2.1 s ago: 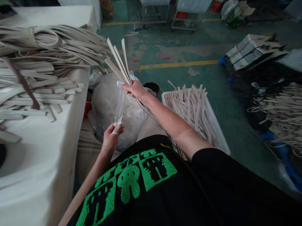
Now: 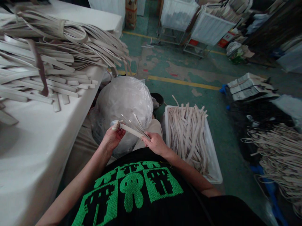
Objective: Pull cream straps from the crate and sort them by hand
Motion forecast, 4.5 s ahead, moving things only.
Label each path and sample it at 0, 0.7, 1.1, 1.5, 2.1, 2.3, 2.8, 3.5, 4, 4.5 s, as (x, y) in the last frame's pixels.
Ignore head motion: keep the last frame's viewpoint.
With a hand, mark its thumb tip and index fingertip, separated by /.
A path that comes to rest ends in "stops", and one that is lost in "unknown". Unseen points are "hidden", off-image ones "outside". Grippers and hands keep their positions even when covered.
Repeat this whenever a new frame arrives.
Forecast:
bunch of cream straps: (141, 133) (140, 127) (140, 125) (146, 126) (150, 128) (142, 125) (144, 124) (171, 141) (154, 131) (163, 116)
clear plastic sleeve: (115, 124) (111, 116) (102, 112) (110, 114) (114, 114) (118, 115) (121, 121) (127, 132) (118, 121) (134, 126)
left hand: (118, 121)/(120, 123) (126, 119)/(128, 121) (131, 122)/(134, 122) (136, 123)/(143, 125) (132, 120)/(136, 119) (134, 120)/(136, 119) (139, 124)/(142, 125) (157, 144)/(157, 139) (143, 132)/(145, 131) (146, 131)/(152, 132)
right hand: (141, 138)/(143, 142) (142, 131)/(145, 138) (144, 131)/(147, 136) (146, 130)/(150, 137) (144, 133)/(147, 139) (142, 131)/(147, 137) (145, 130)/(149, 136) (171, 144)/(172, 147) (153, 137)/(157, 142) (149, 123)/(143, 119)

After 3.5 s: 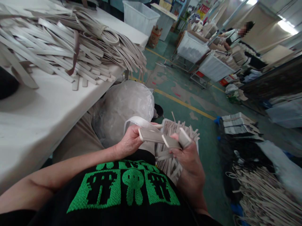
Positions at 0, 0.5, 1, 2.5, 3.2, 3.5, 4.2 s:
bunch of cream straps: (168, 139) (155, 128) (165, 119) (147, 119) (157, 125) (168, 132) (186, 137)
clear plastic sleeve: (134, 121) (129, 111) (140, 118) hidden hidden hidden hidden
left hand: (157, 136)/(157, 134) (147, 125)/(147, 127) (150, 125)/(152, 129) (143, 120)/(142, 124) (138, 140)/(134, 143) (137, 141)/(136, 142) (124, 140)/(123, 141)
right hand: (166, 143)/(166, 146) (152, 134)/(154, 140) (151, 122)/(147, 118) (145, 122)/(142, 128) (157, 125)/(154, 129) (179, 130)/(175, 133) (190, 129)/(189, 129)

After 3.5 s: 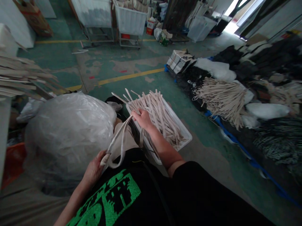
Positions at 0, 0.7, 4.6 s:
bunch of cream straps: (127, 121) (149, 107) (152, 128)
left hand: (109, 155)/(111, 155) (101, 163)/(103, 162) unknown
right hand: (132, 112)/(132, 117) (146, 99)/(146, 99) (150, 127)/(148, 135)

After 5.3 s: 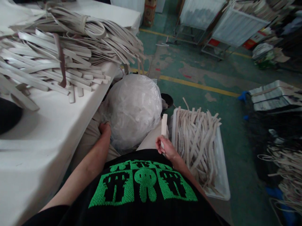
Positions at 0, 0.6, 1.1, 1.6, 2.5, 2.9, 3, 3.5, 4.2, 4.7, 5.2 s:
bunch of cream straps: (164, 131) (163, 129) (162, 128) (162, 127) (155, 125) (158, 124) (157, 124) (130, 117) (130, 111) (139, 104) (139, 98)
clear plastic sleeve: hidden hidden hidden hidden hidden hidden hidden (127, 131) (125, 127) (131, 119) (133, 124)
right hand: (161, 136)/(156, 143) (159, 134)/(155, 140) (159, 133)/(155, 140) (158, 132)/(155, 139) (149, 129)/(147, 133) (152, 128)/(149, 132) (151, 128)/(148, 132) (124, 126)/(126, 131) (121, 121)/(125, 125) (127, 116)/(128, 114) (129, 112)/(131, 110)

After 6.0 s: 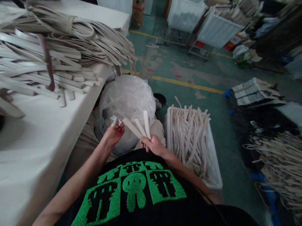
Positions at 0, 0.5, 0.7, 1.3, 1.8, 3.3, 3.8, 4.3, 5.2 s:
bunch of cream straps: (142, 132) (139, 134) (137, 127) (153, 123) (158, 131) (156, 131) (160, 132) (153, 129) (181, 141)
clear plastic sleeve: (115, 119) (115, 118) (122, 120) (112, 107) (104, 107) (113, 112) (115, 112) (121, 114) (142, 139)
left hand: (117, 117)/(119, 122) (120, 119)/(120, 122) (131, 123)/(129, 127) (131, 114)/(134, 115) (137, 126)/(143, 124) (137, 127)/(147, 125) (138, 126)/(144, 123) (139, 125)/(142, 126) (122, 117)/(126, 114)
right hand: (141, 136)/(141, 144) (139, 140)/(140, 146) (136, 135)/(136, 139) (148, 129)/(150, 136) (156, 134)/(159, 141) (149, 138)/(151, 143) (153, 138)/(157, 146) (151, 136)/(152, 143) (187, 148)/(177, 151)

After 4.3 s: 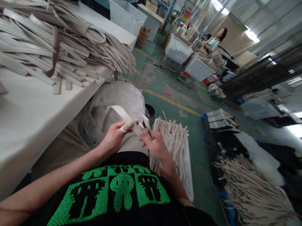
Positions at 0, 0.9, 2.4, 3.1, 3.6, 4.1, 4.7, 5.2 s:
bunch of cream straps: (143, 128) (164, 145) (156, 127) (177, 147) (180, 144) (168, 167) (211, 142) (186, 154)
clear plastic sleeve: (118, 110) (130, 139) hidden hidden hidden hidden hidden hidden
left hand: (133, 122)/(134, 124) (113, 117)/(117, 115) (128, 145)/(127, 145) (117, 145)/(118, 144) (116, 146)/(115, 145) stops
right hand: (140, 134)/(140, 142) (168, 147)/(159, 152) (157, 127)/(154, 132) (183, 142)/(179, 143) (186, 140)/(183, 142) (175, 160)/(173, 162) (220, 136)/(215, 131) (189, 143)/(185, 142)

